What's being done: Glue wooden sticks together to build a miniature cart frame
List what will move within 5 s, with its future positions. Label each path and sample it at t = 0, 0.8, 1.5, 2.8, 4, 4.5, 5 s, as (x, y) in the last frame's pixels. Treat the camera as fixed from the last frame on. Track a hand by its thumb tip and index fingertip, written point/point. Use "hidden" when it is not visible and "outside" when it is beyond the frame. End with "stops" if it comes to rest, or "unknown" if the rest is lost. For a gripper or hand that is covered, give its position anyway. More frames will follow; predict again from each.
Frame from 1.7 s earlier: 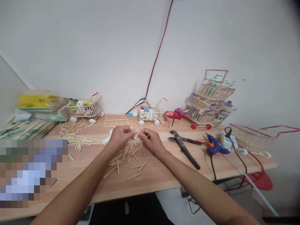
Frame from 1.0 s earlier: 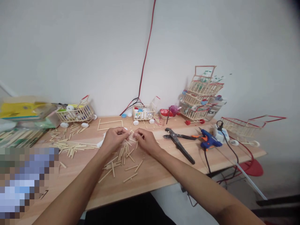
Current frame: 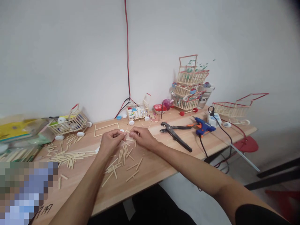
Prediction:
left hand: (127, 133)/(125, 138) (127, 132)/(125, 137) (127, 132)/(126, 137) (128, 133)/(126, 135) (127, 133)/(126, 131) stops

